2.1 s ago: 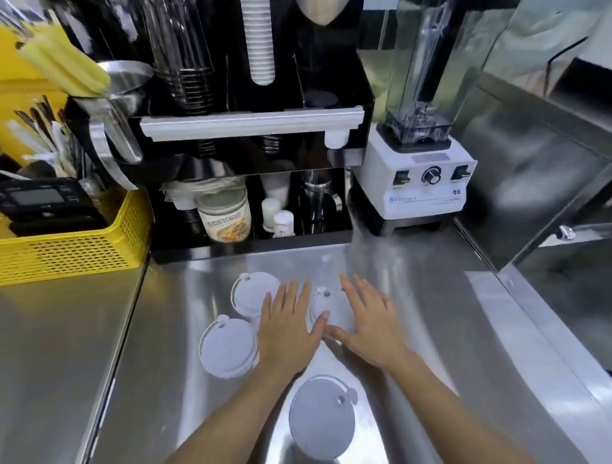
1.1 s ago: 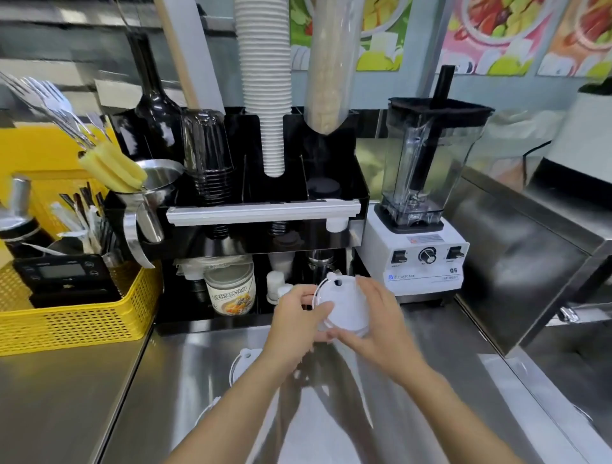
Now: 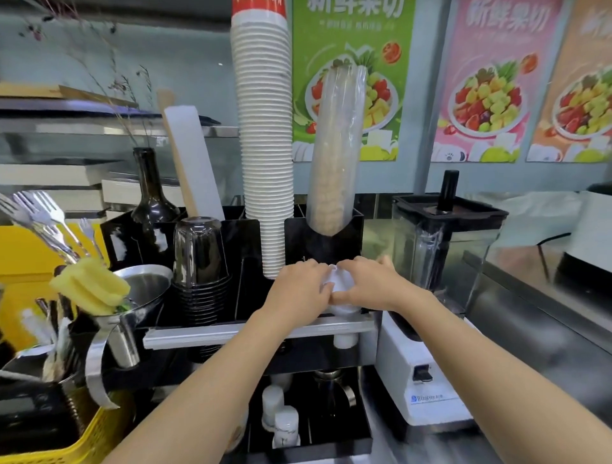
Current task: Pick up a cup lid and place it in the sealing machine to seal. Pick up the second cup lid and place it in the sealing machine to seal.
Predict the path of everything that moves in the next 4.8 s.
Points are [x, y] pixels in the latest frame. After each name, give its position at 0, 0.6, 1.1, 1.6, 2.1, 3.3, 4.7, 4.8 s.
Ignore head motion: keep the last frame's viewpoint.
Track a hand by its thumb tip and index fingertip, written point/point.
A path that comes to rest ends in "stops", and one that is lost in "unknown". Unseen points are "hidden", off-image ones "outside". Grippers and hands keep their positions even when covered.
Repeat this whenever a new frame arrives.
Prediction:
white plastic cup lid: [339, 285] [336, 305] [336, 302] [338, 307] stops
white plastic cup lid: hidden hidden hidden hidden hidden outside [372, 360] [366, 364]
left hand: [331, 280]/[333, 264] [324, 296]/[321, 305] [326, 297]/[321, 308] [331, 294]/[316, 310] [322, 296]/[319, 284] outside [381, 375]/[366, 347] [372, 354]/[373, 340]
right hand: [323, 292]/[338, 278] [340, 313]/[337, 308] [328, 310]/[340, 302] [349, 309]/[324, 310] [338, 305]/[332, 263] outside [352, 402]/[383, 328] [356, 411]/[372, 322]

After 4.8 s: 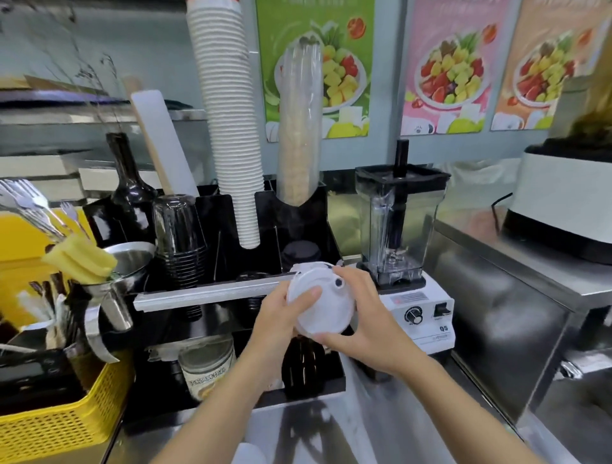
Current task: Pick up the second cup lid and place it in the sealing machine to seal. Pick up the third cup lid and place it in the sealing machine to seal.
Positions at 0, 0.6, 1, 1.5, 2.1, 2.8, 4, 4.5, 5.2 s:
white plastic cup lid: [321, 301] [325, 271] [317, 247] [301, 242] [304, 263] [305, 265] stops
white plastic cup lid: [248, 455] hidden hidden hidden hidden hidden outside [238, 458] [274, 318]
left hand: [324, 291]/[327, 283] [315, 272]/[311, 267] [302, 244]/[297, 236] [295, 236]/[294, 214] [293, 257]/[300, 259] [297, 253]/[302, 244] outside/[221, 435] [227, 445]/[219, 423] [259, 312]/[257, 299]
right hand: [312, 335]/[326, 268] [313, 307]/[339, 239] [298, 262]/[318, 223] [290, 253]/[301, 230] [297, 269]/[309, 265] [293, 266]/[301, 251] outside/[237, 421] outside/[233, 423] [258, 348]/[276, 290]

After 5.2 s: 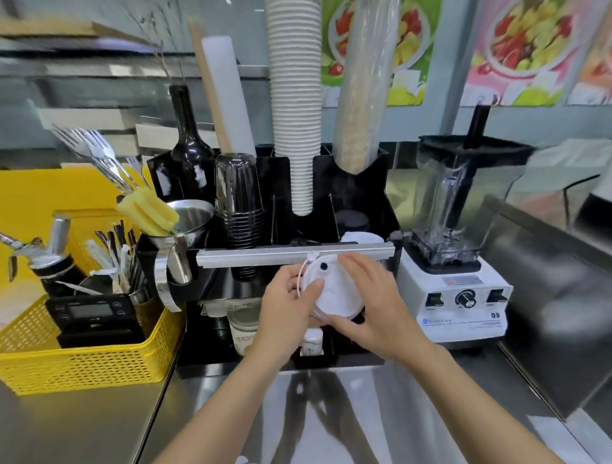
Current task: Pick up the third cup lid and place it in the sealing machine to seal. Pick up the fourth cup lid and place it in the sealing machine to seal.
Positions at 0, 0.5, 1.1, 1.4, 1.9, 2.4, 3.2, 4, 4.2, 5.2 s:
white plastic cup lid: [332, 286] [368, 208] [364, 230] [361, 235] [360, 231] [360, 238] [360, 241] [360, 241] [360, 241] hidden
white plastic cup lid: outside outside outside outside outside outside outside outside outside [361, 211]
left hand: [320, 278]/[317, 266] [356, 205]/[340, 175] [355, 229]/[352, 234] [354, 230]/[345, 241] [356, 228]/[345, 239] [355, 227]/[342, 245] [282, 407]/[270, 358] outside outside/[233, 439] [346, 206]/[342, 199]
right hand: [319, 313]/[336, 258] [359, 222]/[371, 183] [357, 235]/[354, 223] [357, 240]/[355, 232] [361, 241]/[349, 235] [371, 243]/[346, 232] [275, 400]/[279, 342] outside outside/[249, 432] [351, 238]/[370, 190]

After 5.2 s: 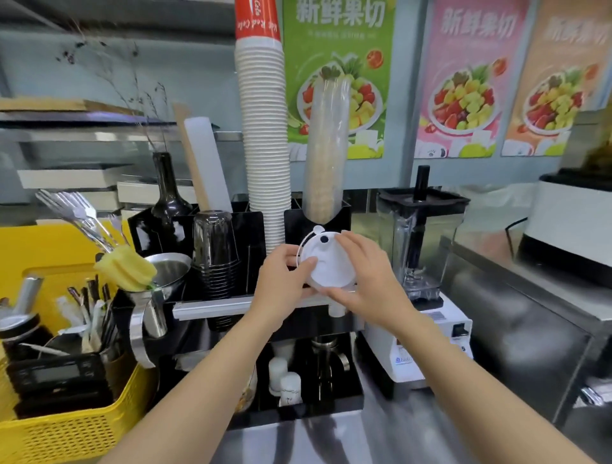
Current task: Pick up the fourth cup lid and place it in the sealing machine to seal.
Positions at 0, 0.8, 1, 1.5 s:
white plastic cup lid: [327, 259] [339, 269] [335, 273] [336, 274]
left hand: [313, 256]/[310, 250] [326, 270]/[328, 267] [325, 272]/[319, 283] [329, 272]/[317, 283]
right hand: [318, 285]/[334, 240] [327, 282]/[328, 261] [330, 285]/[328, 268] [340, 287]/[325, 273]

